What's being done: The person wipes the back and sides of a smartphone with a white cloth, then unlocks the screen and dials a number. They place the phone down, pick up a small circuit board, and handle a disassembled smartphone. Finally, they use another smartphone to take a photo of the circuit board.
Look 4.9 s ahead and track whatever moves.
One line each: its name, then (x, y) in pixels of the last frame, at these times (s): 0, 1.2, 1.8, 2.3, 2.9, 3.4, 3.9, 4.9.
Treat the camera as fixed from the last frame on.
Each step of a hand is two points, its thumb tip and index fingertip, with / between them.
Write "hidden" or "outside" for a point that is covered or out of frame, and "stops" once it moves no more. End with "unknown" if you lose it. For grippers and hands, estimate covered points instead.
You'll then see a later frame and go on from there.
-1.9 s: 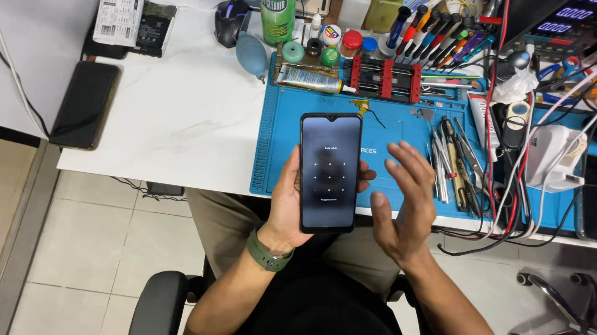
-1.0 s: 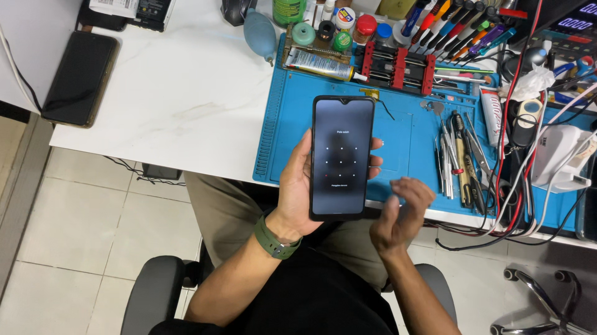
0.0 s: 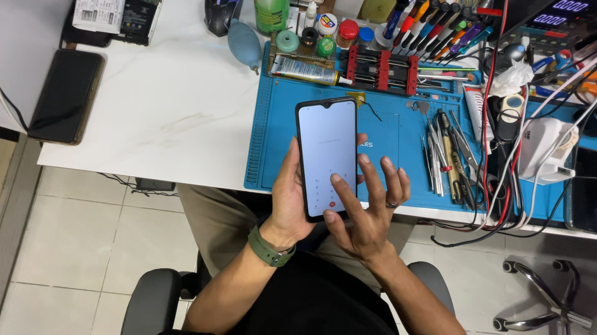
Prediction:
black smartphone with teardrop notch: (328, 158) (322, 158) (290, 155) (287, 153) (298, 155) (288, 164) (92, 91) (40, 96)
left hand: (293, 145)/(348, 129) (288, 144)/(340, 129) (259, 141)/(311, 129) (256, 140)/(310, 128) (266, 140)/(323, 142) (276, 147)/(269, 186) (87, 151)/(86, 143) (43, 143)/(45, 146)
right hand: (330, 216)/(334, 184) (324, 227)/(325, 202) (356, 194)/(362, 174) (350, 191)/(352, 178) (348, 191)/(350, 178) (318, 185)/(313, 162) (132, 93)/(136, 92) (77, 102)/(94, 108)

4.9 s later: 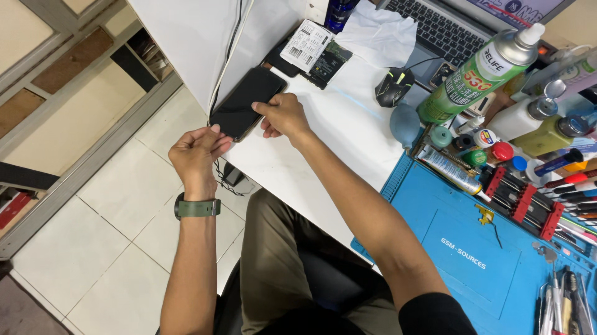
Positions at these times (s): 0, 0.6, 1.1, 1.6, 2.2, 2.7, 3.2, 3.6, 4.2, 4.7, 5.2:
white printed label packet: (307, 46) (307, 46) (307, 46) (317, 28) (303, 46) (305, 55) (307, 64) (307, 64) (309, 55) (313, 41) (302, 55)
small dark circuit board with chips: hidden hidden hidden hidden hidden hidden hidden (330, 13) (292, 64) (311, 40) (468, 223)
left hand: (219, 132)/(216, 134) (221, 131)/(220, 138) (287, 90)/(282, 94) (317, 46)/(309, 29) (310, 57)/(296, 40) (308, 27)/(313, 28) (327, 48)/(326, 27) (333, 28)/(341, 2) (294, 75)/(300, 46) (309, 59)/(299, 25) (457, 245)/(468, 213)
right hand: (257, 112)/(262, 120) (261, 110)/(265, 118) (335, 190)/(329, 188) (343, 194)/(337, 194) (342, 195)/(336, 194) (343, 192)/(337, 192) (342, 193)/(337, 192) (343, 193)/(337, 193) (341, 194)/(336, 193) (342, 193)/(338, 191) (456, 237)/(449, 234)

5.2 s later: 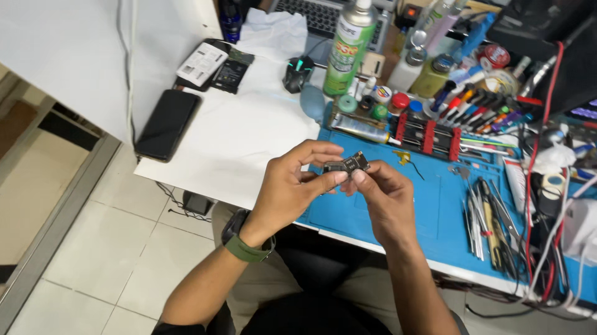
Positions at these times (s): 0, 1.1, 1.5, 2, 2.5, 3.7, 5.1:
white printed label packet: (202, 63) (202, 63) (202, 63) (202, 63) (202, 63) (199, 59) (181, 35)
small dark circuit board with chips: (354, 163) (414, 208) (321, 156) (291, 158) (291, 159) (287, 160) hidden
small grey L-shaped circuit board: (336, 167) (381, 197) (295, 209) (257, 211) (246, 209) hidden hidden
black iPhone back housing: (197, 81) (197, 81) (197, 81) (197, 81) (197, 81) (197, 81) (197, 53)
left hand: (345, 182)/(344, 154) (371, 206)/(366, 194) (285, 222)/(283, 217) (247, 226)/(244, 222) (237, 225)/(235, 222) (216, 86)/(194, 56) (170, 56)/(173, 52)
right hand: (356, 179)/(352, 179) (427, 219)/(420, 223) (329, 160)/(331, 169) (296, 158)/(309, 164) (293, 185)/(295, 149) (297, 150)/(292, 154) (199, 67)/(206, 75)

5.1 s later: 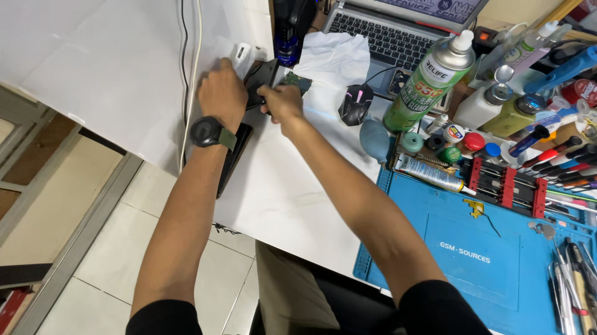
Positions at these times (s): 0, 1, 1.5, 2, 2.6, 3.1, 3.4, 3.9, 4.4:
white printed label packet: (241, 60) (272, 101) stops
small dark circuit board with chips: hidden (361, 207) (361, 207) (361, 207) (361, 207) (361, 207) (361, 208) (369, 214) (375, 217)
black iPhone back housing: (259, 82) (329, 249) (224, 195) (256, 207) (160, 242) (314, 203) (320, 200) (334, 198) (327, 187)
detached iPhone screen assembly: hidden (331, 254) (238, 195) hidden hidden hidden hidden hidden (340, 209)
left hand: (227, 82)/(230, 77) (306, 256)/(316, 224) (219, 234)/(209, 195) (257, 243)/(221, 208) (176, 285)/(129, 256) (299, 215)/(295, 192) (306, 213)/(300, 191) (342, 231)/(314, 193) (334, 222)/(288, 181)
right hand: (258, 95)/(265, 104) (387, 243)/(369, 235) outside/(313, 310) outside/(329, 328) (258, 267)/(269, 231) (365, 243)/(368, 205) (357, 225)/(358, 191) (358, 231)/(367, 196) (355, 230)/(368, 190)

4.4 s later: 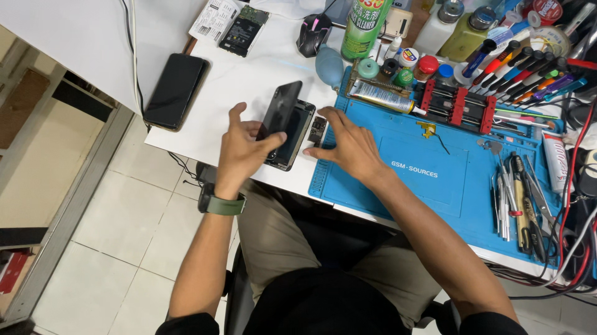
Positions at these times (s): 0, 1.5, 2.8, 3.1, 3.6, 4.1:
small dark circuit board with chips: (318, 131) (263, 136) stops
black iPhone back housing: (279, 114) (280, 122) (278, 127) (271, 125) (264, 123) (264, 123)
detached iPhone screen assembly: (294, 136) (365, 141) (311, 138) (305, 139) (301, 139) (304, 135)
left hand: (286, 146)/(243, 111) (305, 148)/(282, 119) (284, 159)/(266, 134) (279, 159)/(259, 135) (271, 157)/(250, 135) (272, 155)/(248, 131)
right hand: (309, 156)/(320, 116) (388, 123)/(391, 111) (330, 119)/(334, 105) (324, 128)/(330, 117) (304, 171)/(305, 156) (311, 166)/(311, 152)

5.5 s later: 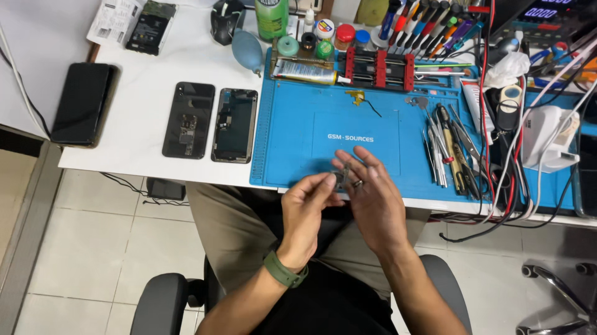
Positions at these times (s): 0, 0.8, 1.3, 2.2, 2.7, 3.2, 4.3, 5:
small grey L-shaped circuit board: (341, 179) (361, 171) (368, 131) (374, 113) (374, 105) (369, 104) (362, 111) (403, 64)
left hand: (333, 183)/(336, 180) (355, 171)/(355, 156) (368, 156)/(364, 114) (366, 134)/(368, 108) (378, 119)/(373, 90) (374, 116)/(369, 88) (337, 89)/(360, 75) (393, 62)/(415, 37)
right hand: (371, 174)/(355, 152) (367, 168)/(360, 174) (377, 133)/(375, 145) (418, 159)/(438, 124) (382, 121)/(376, 125) (383, 116)/(372, 124) (374, 121)/(367, 128) outside/(583, 162)

